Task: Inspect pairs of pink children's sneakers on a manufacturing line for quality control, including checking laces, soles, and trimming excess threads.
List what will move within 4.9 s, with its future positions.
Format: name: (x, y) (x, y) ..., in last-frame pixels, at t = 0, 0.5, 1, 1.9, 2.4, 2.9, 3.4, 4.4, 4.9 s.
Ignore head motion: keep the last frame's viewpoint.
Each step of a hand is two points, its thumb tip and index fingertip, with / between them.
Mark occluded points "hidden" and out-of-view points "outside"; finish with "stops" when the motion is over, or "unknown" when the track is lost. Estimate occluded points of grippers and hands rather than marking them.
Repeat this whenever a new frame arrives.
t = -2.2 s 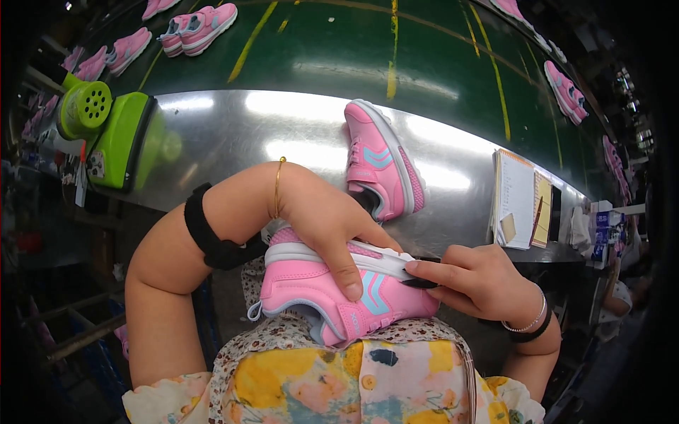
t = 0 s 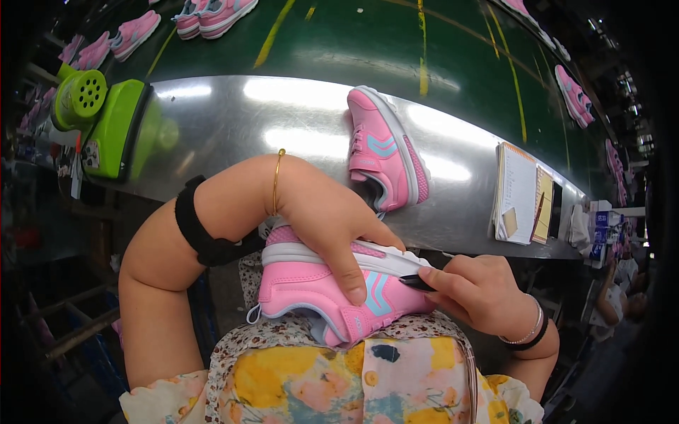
pink sneaker: (342, 288) (340, 291) (329, 202) (258, 129) (241, 137) (129, 284) hidden hidden hidden
pink sneaker: (384, 151) (384, 151) (384, 151) (310, 134) (302, 141) (161, 295) hidden hidden hidden
black thread snips: (418, 281) (414, 284) (469, 174) (491, 185) stops
left hand: (358, 307)/(393, 256) (357, 314)/(393, 256) (301, 188)/(341, 164) (319, 212)/(310, 167) (312, 198)/(292, 169) (222, 300)/(197, 301) unknown
right hand: (432, 300)/(423, 274) (430, 304)/(421, 279) (468, 192)/(474, 175) (326, 213)/(332, 155) (343, 222)/(344, 184) (324, 171)/(310, 151) (190, 289)/(164, 278) (200, 337)/(178, 325) (333, 285)/(322, 259)

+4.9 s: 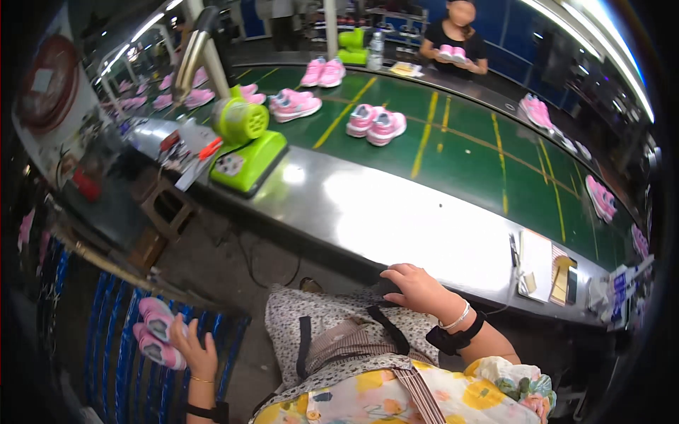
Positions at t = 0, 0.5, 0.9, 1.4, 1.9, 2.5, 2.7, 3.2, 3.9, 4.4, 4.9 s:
pink sneaker: (362, 120) (362, 120) (362, 120) (385, 113) (378, 114) (391, 119) (432, 144) (487, 212) (473, 193) (466, 190) (463, 180)
pink sneaker: (386, 127) (386, 127) (386, 127) (386, 127) (382, 131) (392, 137) (424, 164) (455, 242) (470, 225) (469, 226) (475, 231)
left hand: (204, 337)/(192, 323) (397, 269)/(400, 247) (397, 260)/(398, 242) (374, 154)/(377, 131) (375, 133)/(370, 109) (378, 143)/(372, 131) (408, 163)/(396, 154) (423, 247)/(425, 226) (423, 242)/(420, 211) stops
right hand: (387, 298)/(384, 277) (449, 282)/(457, 267) (443, 282)/(450, 267) (446, 279)/(451, 271) unknown

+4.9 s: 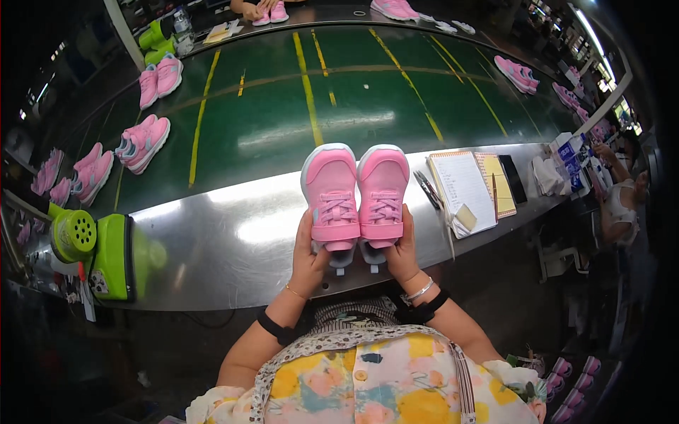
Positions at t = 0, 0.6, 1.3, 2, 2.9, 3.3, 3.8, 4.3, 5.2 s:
pink sneaker: (332, 199) (324, 195) (314, 204) (372, 190) (363, 190) (375, 187) (373, 180) (377, 173) (360, 172)
pink sneaker: (382, 199) (377, 203) (378, 212) (358, 231) stops
red-brown pen: (494, 196) (494, 196) (494, 196) (494, 196) (470, 173) (472, 177) hidden hidden hidden
left hand: (329, 242)/(307, 210) (329, 251)/(302, 215) (327, 259)/(306, 222) (311, 230)/(291, 198) (304, 229)/(287, 202) (309, 228)/(297, 205) (308, 227)/(294, 202) (310, 230)/(293, 205) (313, 232)/(291, 202)
right hand: (378, 235)/(398, 204) (374, 240)/(396, 206) (373, 247)/(395, 214) (464, 209)/(470, 199) (475, 192)/(473, 188) (475, 195)/(473, 189) (500, 198)/(501, 191) (484, 198)/(486, 188) (483, 196)/(485, 186)

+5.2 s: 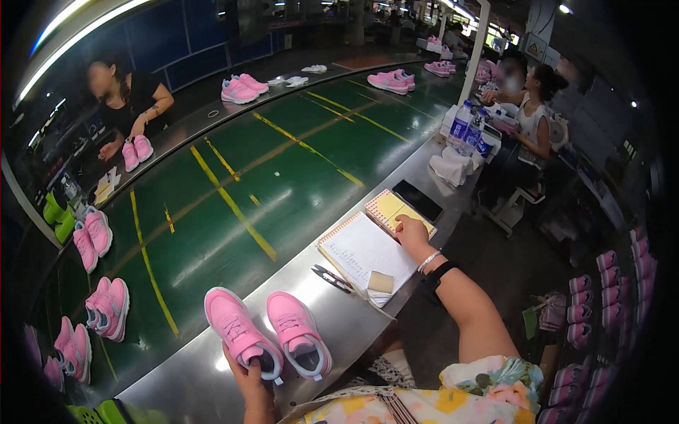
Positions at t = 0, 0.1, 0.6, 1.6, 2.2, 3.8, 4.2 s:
pink sneaker: (242, 333) (240, 334) (242, 333) (243, 333) (241, 337) (219, 360) (237, 364)
pink sneaker: (298, 335) (298, 335) (298, 335) (298, 335) (298, 335) (298, 335) (281, 349)
yellow sticker sheet pad: (396, 214) (393, 214) (397, 216) (397, 216) hidden (350, 275) (350, 275)
left hand: (256, 360)/(228, 340) (253, 360)/(228, 340) (254, 361)/(228, 340) (261, 363)/(223, 342) (259, 380)/(206, 347) (229, 391)/(207, 363) (236, 384)/(226, 373)
right hand: (399, 230)/(396, 220) (396, 230)/(393, 220) (398, 231)/(393, 216) (403, 232)/(402, 208) (293, 288)/(275, 231) (271, 333)/(265, 317) (295, 345)/(293, 334)

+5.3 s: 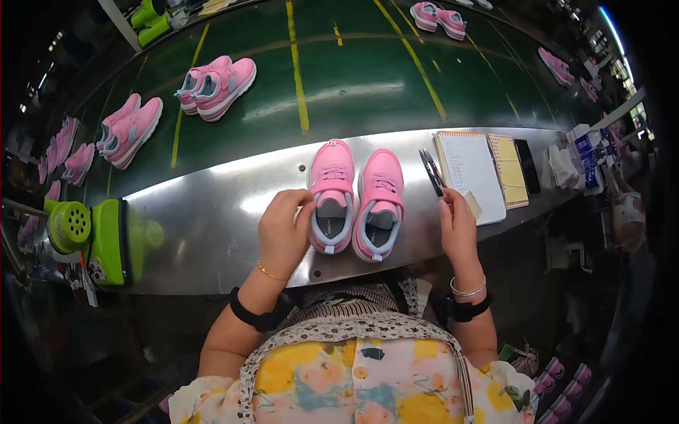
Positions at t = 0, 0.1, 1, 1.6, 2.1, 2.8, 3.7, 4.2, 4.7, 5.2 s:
pink sneaker: (332, 195) (333, 194) (324, 193) (316, 198) (299, 192) hidden hidden hidden hidden hidden
pink sneaker: (379, 205) (379, 205) (379, 205) (379, 205) (349, 200) hidden hidden hidden hidden hidden
pink sneaker: (202, 83) (202, 83) (202, 83) (202, 83) (202, 83) (202, 83) (202, 83) (202, 83) (260, 53) (314, 121)
pink sneaker: (226, 90) (226, 90) (226, 90) (226, 90) (226, 90) (226, 90) (226, 90) (226, 90) (289, 65) (355, 146)
black thread snips: (433, 174) (434, 173) (333, 212) (311, 216) (470, 181) stops
left hand: (313, 203)/(309, 196) (312, 203)/(309, 196) (305, 201)/(308, 203) (293, 209)/(294, 210) (349, 270)/(344, 238) unknown
right hand: (443, 205)/(445, 193) (448, 197)/(452, 186) (343, 228)/(332, 206) (330, 233)/(329, 221) (395, 201)/(402, 175) (268, 169)/(261, 134) (241, 186)/(227, 162) (360, 199)/(379, 195) (360, 215)/(384, 212) (371, 194)/(385, 176)

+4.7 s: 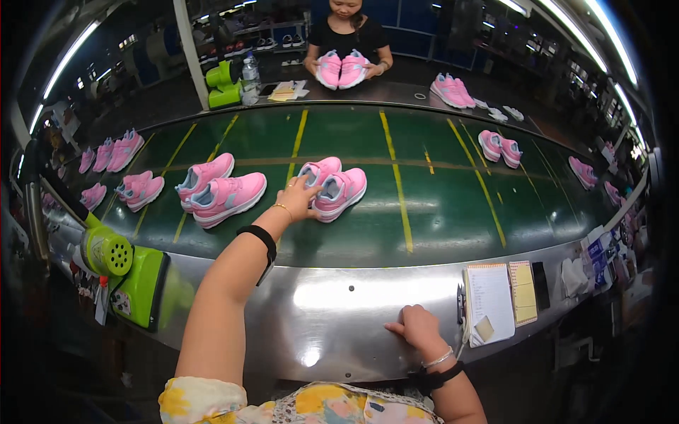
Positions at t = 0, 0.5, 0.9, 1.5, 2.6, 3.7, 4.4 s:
pink sneaker: (317, 177) (375, 259) (381, 318) hidden (413, 294) (413, 303) (410, 303)
pink sneaker: (341, 194) (400, 280) (410, 322) hidden (448, 304) stops
left hand: (313, 221)/(315, 191) (366, 305)/(360, 286) (346, 319)/(350, 296) (403, 314)/(413, 299) (383, 327)/(374, 289) (388, 334)/(377, 299) (386, 337)/(376, 301)
right hand: (385, 326)/(404, 324) (397, 312)/(408, 297) (391, 326)/(407, 300) (386, 314)/(395, 285) (432, 332)/(446, 308) (434, 340)/(455, 314) (436, 340)/(460, 314)

